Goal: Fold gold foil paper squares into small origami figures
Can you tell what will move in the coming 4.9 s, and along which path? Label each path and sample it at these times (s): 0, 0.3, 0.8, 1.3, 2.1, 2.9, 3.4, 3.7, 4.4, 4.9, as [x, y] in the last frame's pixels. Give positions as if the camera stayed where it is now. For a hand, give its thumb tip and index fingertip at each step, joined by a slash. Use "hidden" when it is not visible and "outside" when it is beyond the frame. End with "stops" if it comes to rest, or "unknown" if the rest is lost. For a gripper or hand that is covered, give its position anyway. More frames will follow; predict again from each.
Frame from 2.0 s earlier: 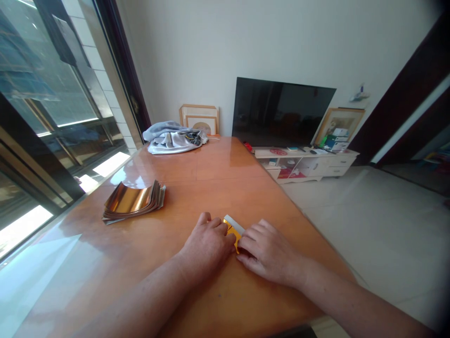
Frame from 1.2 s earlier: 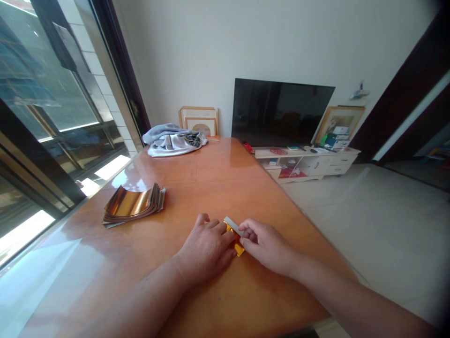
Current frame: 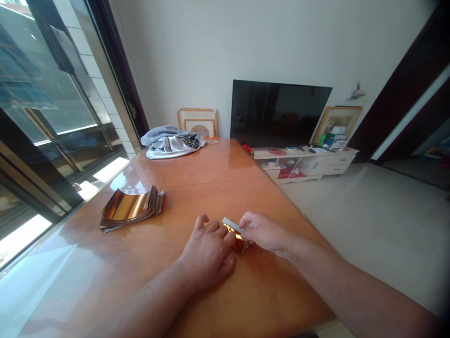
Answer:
left hand: [232, 254]/[232, 246] [236, 245]/[236, 244] [234, 241]/[237, 240] [236, 246]/[236, 247] [242, 241]/[238, 247] [240, 235]/[238, 242] stops
right hand: [240, 237]/[241, 230] [243, 238]/[242, 230] [244, 234]/[245, 230] [258, 250]/[252, 250] [252, 242]/[254, 246] [252, 238]/[254, 244] stops

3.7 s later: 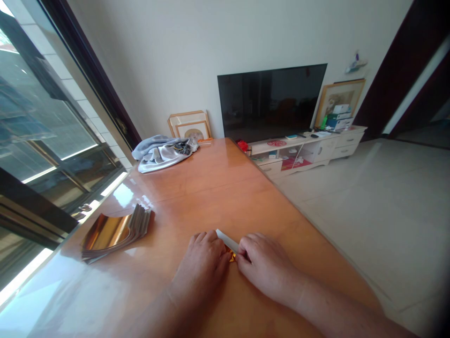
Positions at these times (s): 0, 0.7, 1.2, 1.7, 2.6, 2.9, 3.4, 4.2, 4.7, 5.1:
folded gold foil paper: [229, 246] [229, 246] [229, 247] [228, 247] [228, 251] [224, 252] [221, 250] [220, 250] [224, 251] [227, 252]
left hand: [228, 252]/[224, 260] [228, 252]/[223, 258] [227, 251]/[224, 257] [227, 253]/[223, 257] [219, 258]/[228, 263] [214, 260]/[228, 268] [216, 262]/[228, 270] stops
right hand: [245, 255]/[246, 260] [245, 255]/[246, 260] [246, 255]/[246, 261] [241, 257]/[239, 263] [245, 272]/[235, 267] [236, 274]/[229, 270] [230, 275]/[226, 276] [232, 275]/[225, 275] [239, 274]/[236, 274] [245, 274]/[240, 273]

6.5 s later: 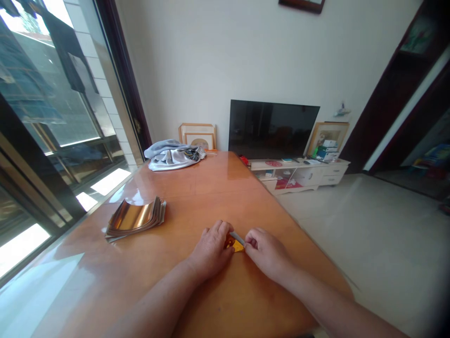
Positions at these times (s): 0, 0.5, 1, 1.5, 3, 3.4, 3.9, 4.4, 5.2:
folded gold foil paper: [236, 242] [234, 241] [233, 240] [232, 226] [237, 247] [236, 246] [243, 234] [234, 225] [229, 222]
left hand: [229, 247]/[233, 235] [230, 248]/[230, 231] [230, 248]/[228, 234] [225, 220]/[224, 230] [229, 236]/[231, 241] [229, 234]/[231, 239] [236, 240]/[240, 234] [233, 225]/[228, 229] [225, 214]/[229, 222]
right hand: [251, 245]/[250, 247] [249, 246]/[249, 250] [237, 237]/[242, 242] [237, 223]/[240, 230] [238, 226]/[236, 231] [236, 226]/[238, 230] [245, 214]/[249, 220] [244, 211]/[244, 219] [235, 220]/[239, 227]

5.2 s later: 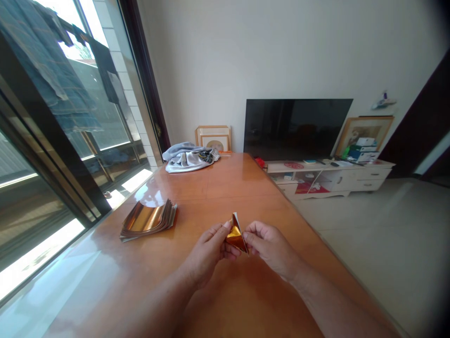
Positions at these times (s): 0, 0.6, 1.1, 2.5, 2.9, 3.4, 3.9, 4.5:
folded gold foil paper: [236, 235] [232, 228] [234, 229] [234, 234] [233, 234] [237, 240] [235, 238] [247, 234]
left hand: [232, 225]/[237, 234] [227, 225]/[227, 232] [230, 230]/[229, 232] [237, 238]/[236, 237] [235, 231]/[233, 241] [233, 230]/[229, 241] [232, 228]/[228, 243] [242, 219]/[240, 232]
right hand: [244, 234]/[248, 241] [238, 241]/[237, 235] [245, 237]/[243, 236] [244, 240]/[244, 234] [241, 243]/[242, 239] [241, 238]/[247, 247] [242, 236]/[244, 245] [255, 226]/[253, 237]

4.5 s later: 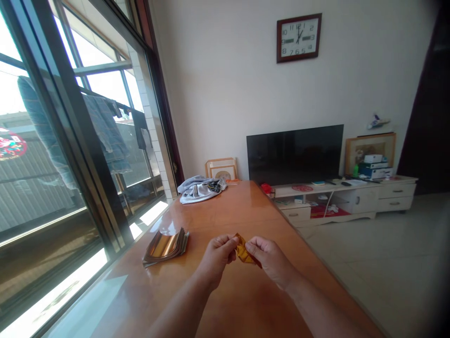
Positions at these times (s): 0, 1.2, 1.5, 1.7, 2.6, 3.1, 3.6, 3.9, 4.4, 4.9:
folded gold foil paper: [243, 251] [236, 248] [234, 245] [237, 246] [241, 246] [240, 248] [240, 244] [240, 246] [240, 250] [242, 253]
left hand: [238, 238]/[238, 250] [236, 244]/[236, 248] [238, 247]/[239, 248] [239, 249]/[241, 244] [236, 251]/[241, 248] [238, 251]/[243, 249] [242, 249]/[243, 257] [244, 250]/[243, 257] [246, 250]/[238, 254] [238, 249]/[239, 249]
right hand: [248, 243]/[249, 255] [243, 250]/[244, 258] [248, 245]/[248, 248] [248, 244]/[249, 249] [248, 244]/[248, 245] [247, 244]/[247, 246] [244, 248]/[242, 248] [245, 248]/[243, 250] [245, 246]/[243, 253] [244, 247]/[244, 255]

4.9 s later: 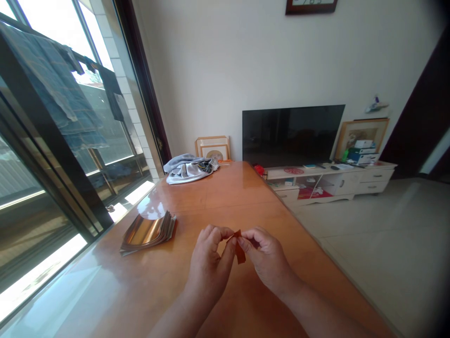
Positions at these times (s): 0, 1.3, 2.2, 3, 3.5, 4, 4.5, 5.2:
folded gold foil paper: [238, 245] [238, 247] [239, 247] [238, 247] [238, 252] [235, 256] [236, 263] [236, 261]
left hand: [234, 241]/[234, 240] [234, 241]/[233, 242] [236, 242]/[236, 240] [235, 240]/[236, 249] [234, 240]/[233, 237] [237, 241]/[236, 245] [235, 238]/[234, 249] [231, 235]/[234, 251]

